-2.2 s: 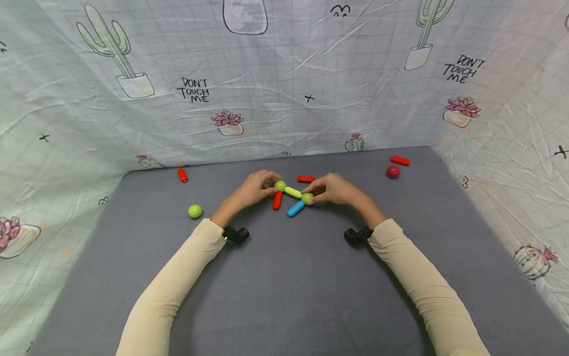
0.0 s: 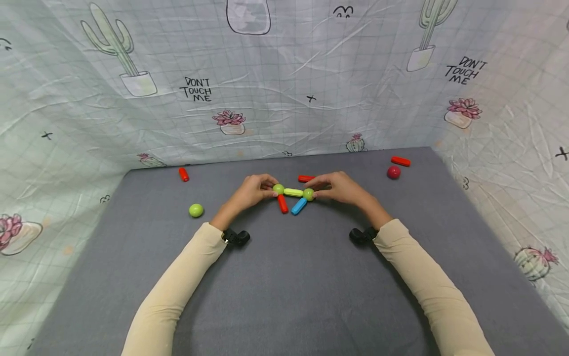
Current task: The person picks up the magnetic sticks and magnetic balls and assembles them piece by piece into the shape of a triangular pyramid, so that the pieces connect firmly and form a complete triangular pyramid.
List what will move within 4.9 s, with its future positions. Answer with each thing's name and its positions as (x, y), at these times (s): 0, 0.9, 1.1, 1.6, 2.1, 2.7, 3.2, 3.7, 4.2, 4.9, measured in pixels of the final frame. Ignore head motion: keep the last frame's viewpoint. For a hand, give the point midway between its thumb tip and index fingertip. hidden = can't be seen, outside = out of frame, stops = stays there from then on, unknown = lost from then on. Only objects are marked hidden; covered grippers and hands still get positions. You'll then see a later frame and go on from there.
red magnetic ball: (394, 172) (394, 172) (394, 172) (393, 173) (393, 173) (367, 183) (335, 201) (305, 215) (297, 215) (295, 215)
right hand: (308, 191) (375, 165) (384, 164) (394, 165) (392, 170) (365, 183) (331, 203) (300, 216) (293, 216) (300, 208)

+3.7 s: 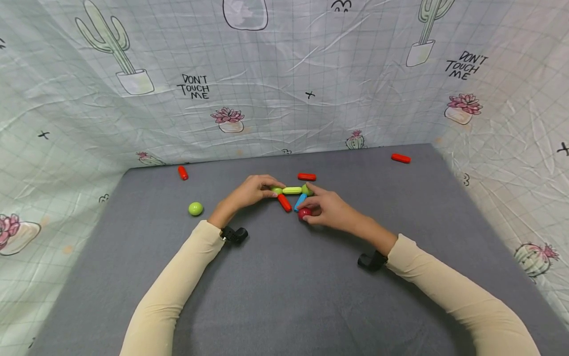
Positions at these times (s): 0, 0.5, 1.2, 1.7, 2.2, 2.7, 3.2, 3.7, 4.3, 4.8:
red magnetic ball: (304, 213) (297, 213) (295, 212) (292, 214) (290, 214) (278, 214) (268, 210) (267, 205) stops
left hand: (280, 191) (279, 190) (279, 188) (279, 188) (278, 187) (276, 203) (269, 211) (269, 206) stops
right hand: (300, 214) (292, 214) (299, 205) (305, 191) (305, 192) (300, 198) (294, 201) (294, 202) (301, 182) (305, 172)

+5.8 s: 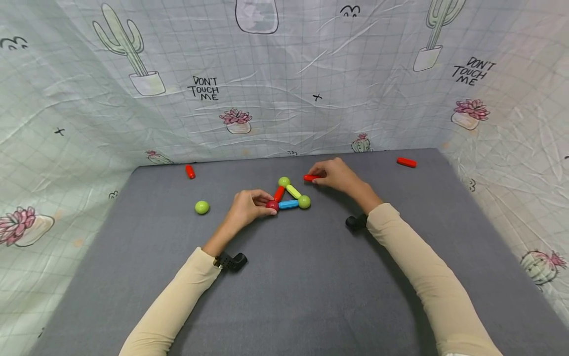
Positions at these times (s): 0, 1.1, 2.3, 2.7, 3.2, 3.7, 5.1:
red magnetic stick: (311, 178) (311, 185) (305, 188) stops
right hand: (310, 179) (309, 186) (304, 190) (301, 190) (301, 193) (303, 192) (303, 199)

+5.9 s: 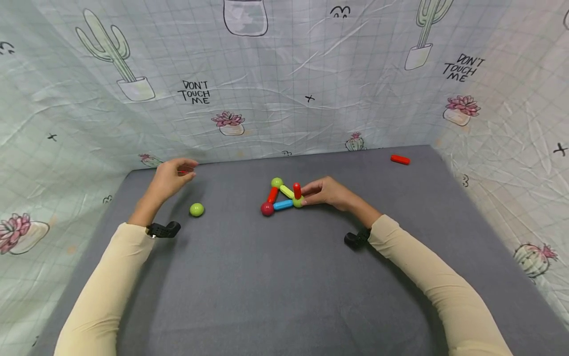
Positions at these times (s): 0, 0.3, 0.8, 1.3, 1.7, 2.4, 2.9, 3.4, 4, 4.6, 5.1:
red magnetic ball: (267, 210) (267, 209) (268, 209) (267, 209) (268, 210) (268, 210) (268, 212) (277, 214) (280, 214) stops
red magnetic stick: (298, 191) (297, 190) (297, 192) (298, 192) (298, 191) (298, 191) (298, 191) (297, 183) (295, 180) stops
red magnetic stick: (183, 173) (184, 174) (185, 177) (182, 179) (183, 178) (197, 169) (226, 170) (252, 176) (264, 180) (269, 181) (268, 183)
left hand: (193, 170) (180, 172) (180, 180) (182, 182) (183, 180) (196, 171) (226, 172) (252, 178) (263, 181) (267, 182) (264, 189)
right hand: (298, 199) (299, 199) (299, 199) (299, 200) (299, 200) (296, 201) (297, 200) (297, 192) (296, 189) stops

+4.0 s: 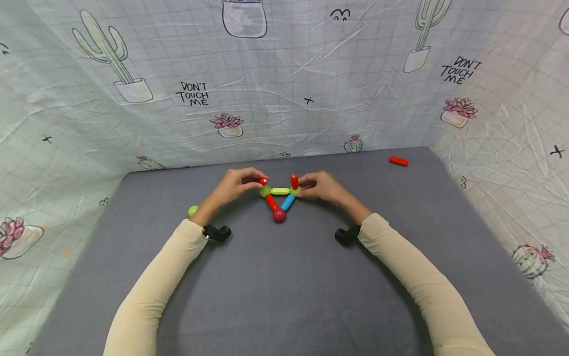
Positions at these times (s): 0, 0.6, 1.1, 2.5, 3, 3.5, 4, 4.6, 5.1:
right hand: (295, 191) (295, 189) (296, 188) (295, 188) (297, 186) (351, 166) (389, 159) (399, 160) (397, 158)

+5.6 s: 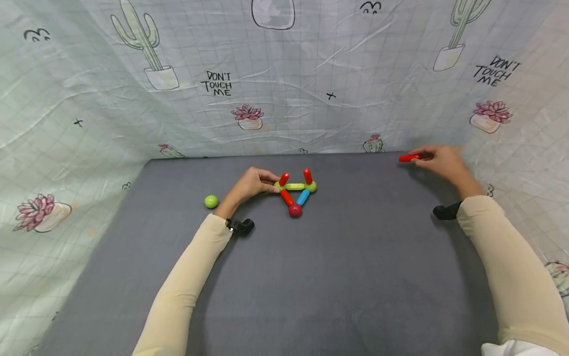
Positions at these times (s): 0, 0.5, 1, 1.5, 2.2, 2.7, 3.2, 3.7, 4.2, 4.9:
red magnetic stick: (409, 157) (392, 162) (370, 173) (357, 183) (350, 184) (341, 188) (333, 190) (323, 192) (312, 193) (298, 198)
right hand: (412, 158) (394, 162) (370, 170) (357, 179) (349, 179) (341, 182) (330, 185) (321, 186) (308, 186) (293, 194)

